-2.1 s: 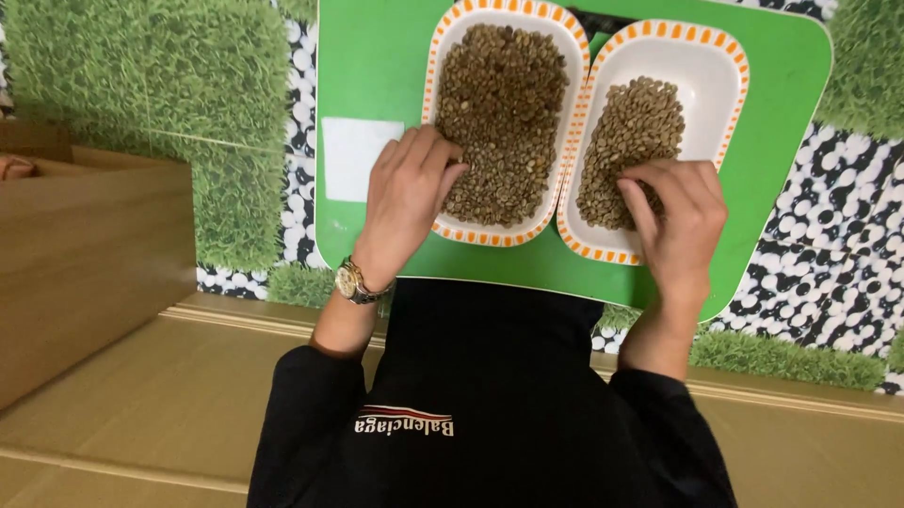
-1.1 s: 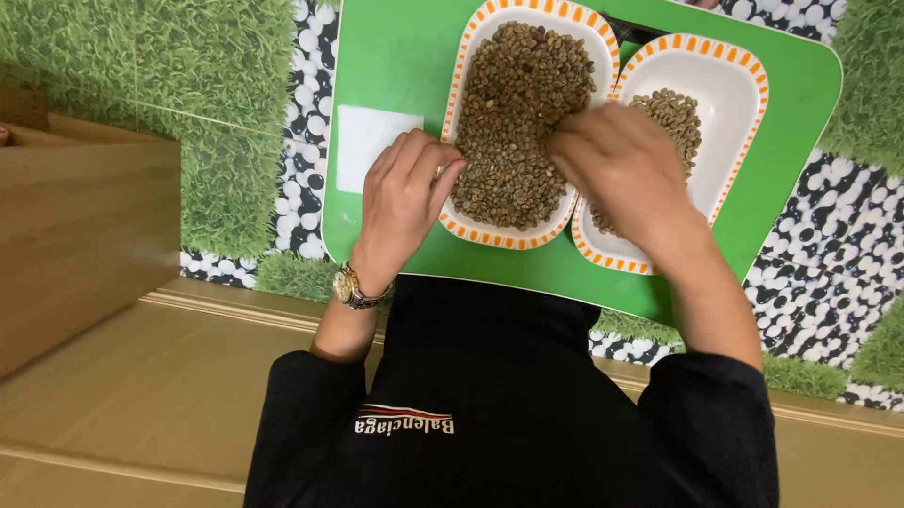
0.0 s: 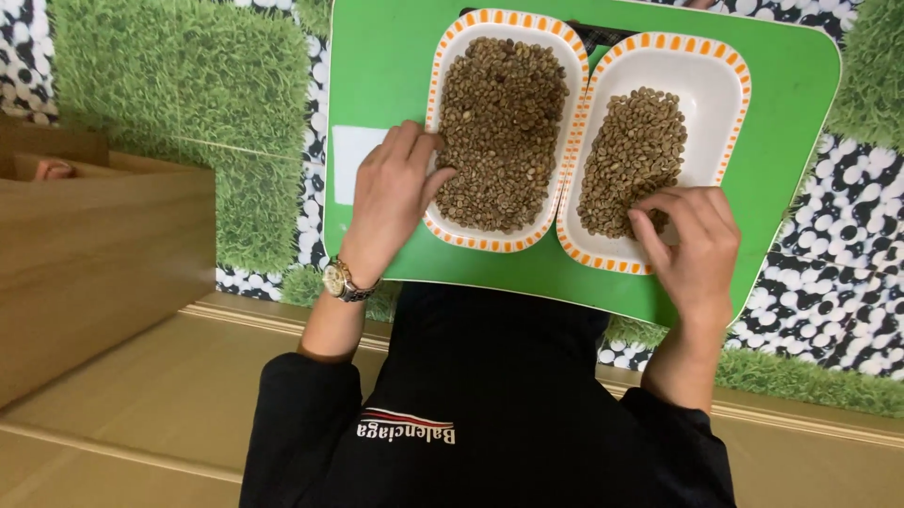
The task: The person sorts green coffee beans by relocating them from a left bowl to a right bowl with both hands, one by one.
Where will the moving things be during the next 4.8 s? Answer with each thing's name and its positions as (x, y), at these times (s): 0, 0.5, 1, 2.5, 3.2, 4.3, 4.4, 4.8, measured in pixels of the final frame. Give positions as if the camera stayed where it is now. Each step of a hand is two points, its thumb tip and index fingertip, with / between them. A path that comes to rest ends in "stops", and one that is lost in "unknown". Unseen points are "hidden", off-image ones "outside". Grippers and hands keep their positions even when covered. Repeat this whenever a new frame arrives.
green coffee bean: hidden hidden hidden hidden hidden (605, 190) (622, 198) hidden
left hand: (452, 169)/(439, 148) (457, 162)/(448, 164) (460, 169)/(467, 167) (474, 162)/(471, 158) (465, 155)/(484, 159) (570, 193)/(602, 192) (574, 202)/(618, 200) (571, 201)/(581, 187)
right hand: (634, 210)/(645, 205) (621, 201)/(628, 203) (612, 205)/(618, 206) (618, 193)/(623, 192) (607, 192)/(610, 190) (612, 193)/(615, 186) (637, 193)/(641, 187) (631, 182)/(639, 177)

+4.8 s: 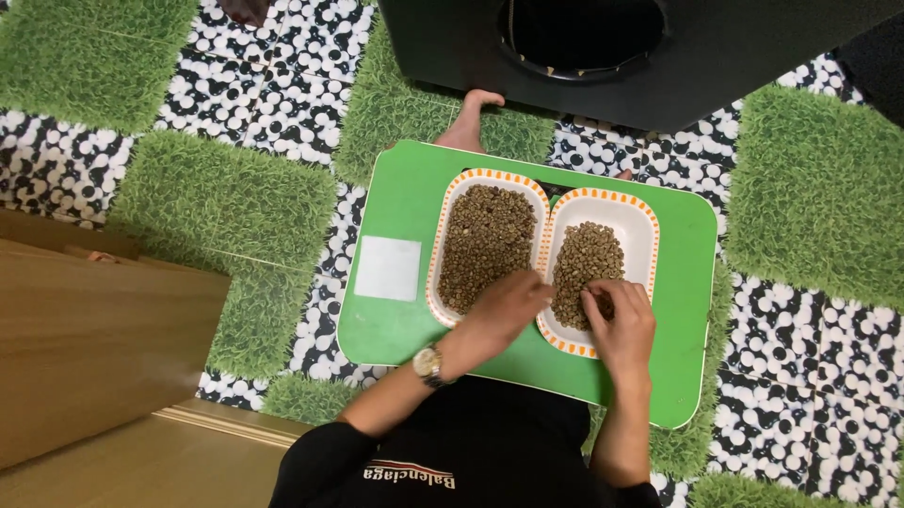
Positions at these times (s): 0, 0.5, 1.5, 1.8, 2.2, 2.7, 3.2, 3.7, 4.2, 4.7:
green coffee bean: hidden hidden hidden hidden (488, 271) (512, 273) (597, 277) hidden hidden hidden
green coffee bean: hidden hidden hidden hidden (475, 274) (493, 272) (569, 280) hidden hidden hidden
left hand: (541, 302)/(547, 291) (470, 297)/(458, 280) (474, 277)/(472, 269) (477, 276)/(475, 269) (475, 273)/(475, 271) (492, 271)/(496, 266) (559, 281)/(565, 280) (589, 301)/(562, 290) (479, 280)/(469, 269) (480, 282)/(475, 271)
right hand: (585, 292)/(591, 288) (498, 280)/(509, 254) (490, 272)/(494, 261) (489, 271)/(492, 264) (490, 271)/(488, 267) (513, 272)/(512, 269) (598, 278)/(598, 275) (609, 283)/(611, 280) (576, 293)/(590, 278) (511, 284)/(518, 274)

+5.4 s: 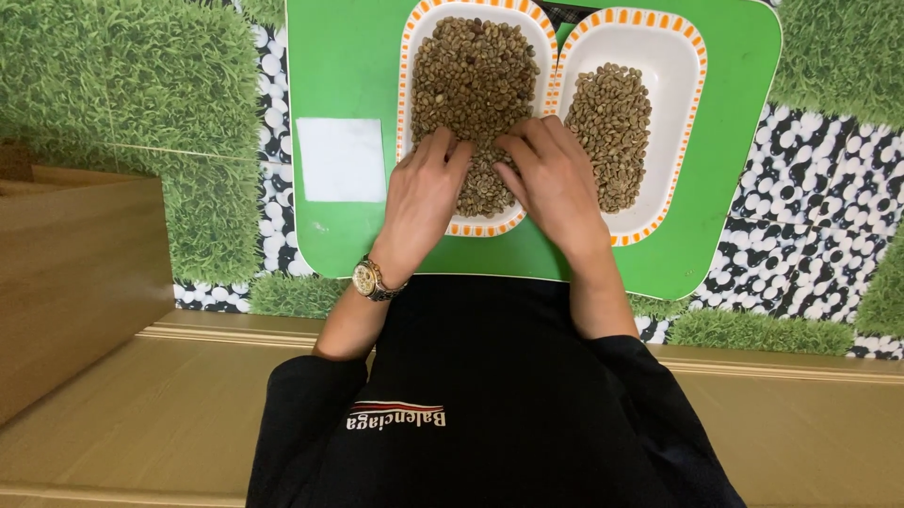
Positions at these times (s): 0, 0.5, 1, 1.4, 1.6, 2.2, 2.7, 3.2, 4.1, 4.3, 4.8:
green coffee bean: hidden hidden (496, 154) (589, 156) hidden hidden hidden hidden hidden hidden hidden
left hand: (465, 158)/(470, 153) (442, 160)/(469, 152) (453, 154)/(468, 151) (488, 162)/(506, 157) (541, 184)/(565, 179) (491, 151)/(476, 134) (461, 149)/(456, 138) (448, 153)/(458, 141) (462, 125)/(458, 112) (458, 123)/(458, 114) (455, 127)/(462, 130)
right hand: (494, 159)/(499, 144) (495, 153)/(495, 144) (498, 153)/(499, 150) (592, 158)/(591, 152) (618, 166)/(618, 159) (563, 189)/(590, 147) (564, 174)/(579, 147) (515, 168)/(531, 140) (489, 128)/(495, 116) (488, 122)/(496, 117) (510, 125)/(514, 118)

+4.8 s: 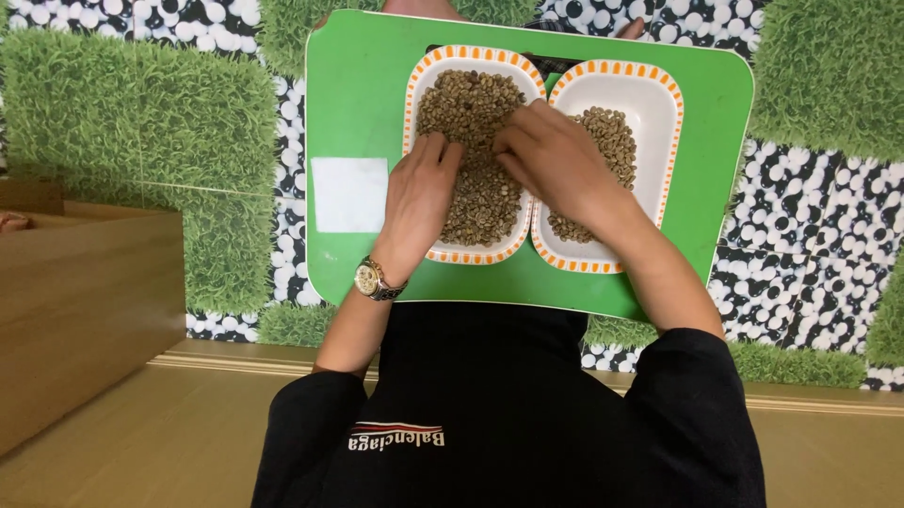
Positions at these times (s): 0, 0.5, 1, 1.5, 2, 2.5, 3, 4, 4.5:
left hand: (452, 156)/(459, 159) (577, 157)/(618, 130) (477, 118)/(474, 109) (484, 121)/(493, 90) (473, 106)/(489, 95) (499, 115)/(502, 111) (502, 120)/(506, 113) (564, 128)/(564, 122) (534, 128)/(529, 109)
right hand: (503, 153)/(506, 147) (615, 137)/(616, 124) (612, 119)/(615, 111) (605, 119)/(606, 109) (605, 121)/(607, 111) (566, 133)/(568, 113) (564, 120)/(567, 97) (585, 119)/(592, 106) (568, 129)/(569, 120)

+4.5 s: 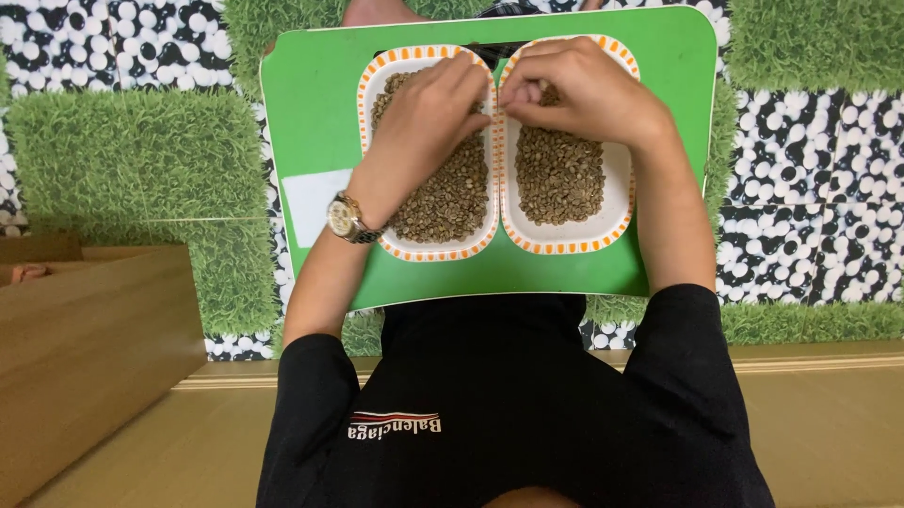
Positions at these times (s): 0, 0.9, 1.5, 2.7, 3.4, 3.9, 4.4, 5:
left hand: (485, 116)/(473, 98) (412, 121)/(413, 122) (414, 118)/(413, 120) (477, 108)/(466, 108) (431, 137)/(422, 130) (406, 122)/(404, 116) (400, 125)/(403, 108) (422, 126)/(408, 124)
right hand: (519, 112)/(519, 103) (486, 150)/(477, 124) (446, 143)/(454, 128) (554, 98)/(553, 96) (533, 115)/(536, 110) stops

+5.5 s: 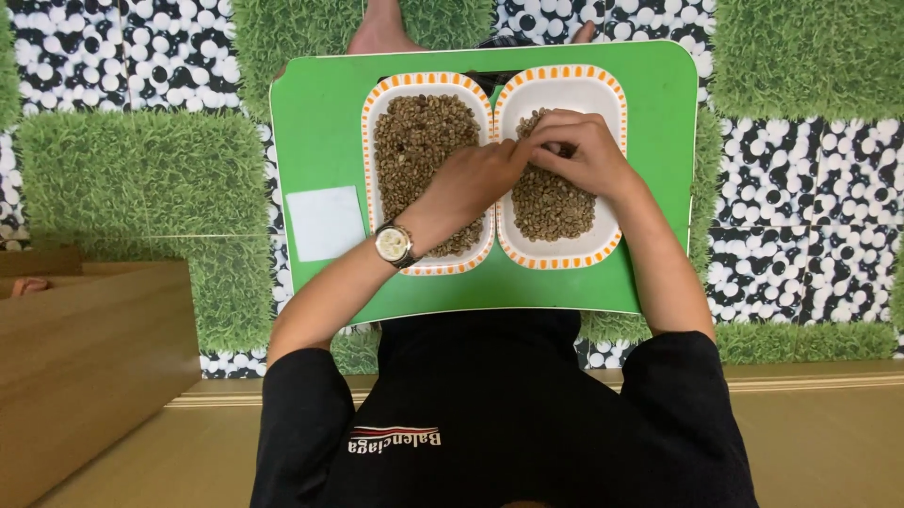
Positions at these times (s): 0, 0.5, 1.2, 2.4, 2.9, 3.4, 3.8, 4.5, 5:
left hand: (501, 159)/(519, 153) (532, 138)/(535, 124) (416, 130)/(412, 128) (419, 141)/(418, 146) (440, 146)/(436, 148) (519, 125)/(528, 133) (532, 133)/(531, 123) (512, 105)/(508, 99) (415, 153)/(406, 141)
right hand: (526, 152)/(528, 156) (547, 137)/(544, 133) (546, 122)/(542, 121) (542, 120)/(541, 127) (539, 122)/(539, 127) (539, 131)/(539, 128) (544, 129)/(543, 119) (549, 119)/(543, 110) (545, 120)/(539, 116)

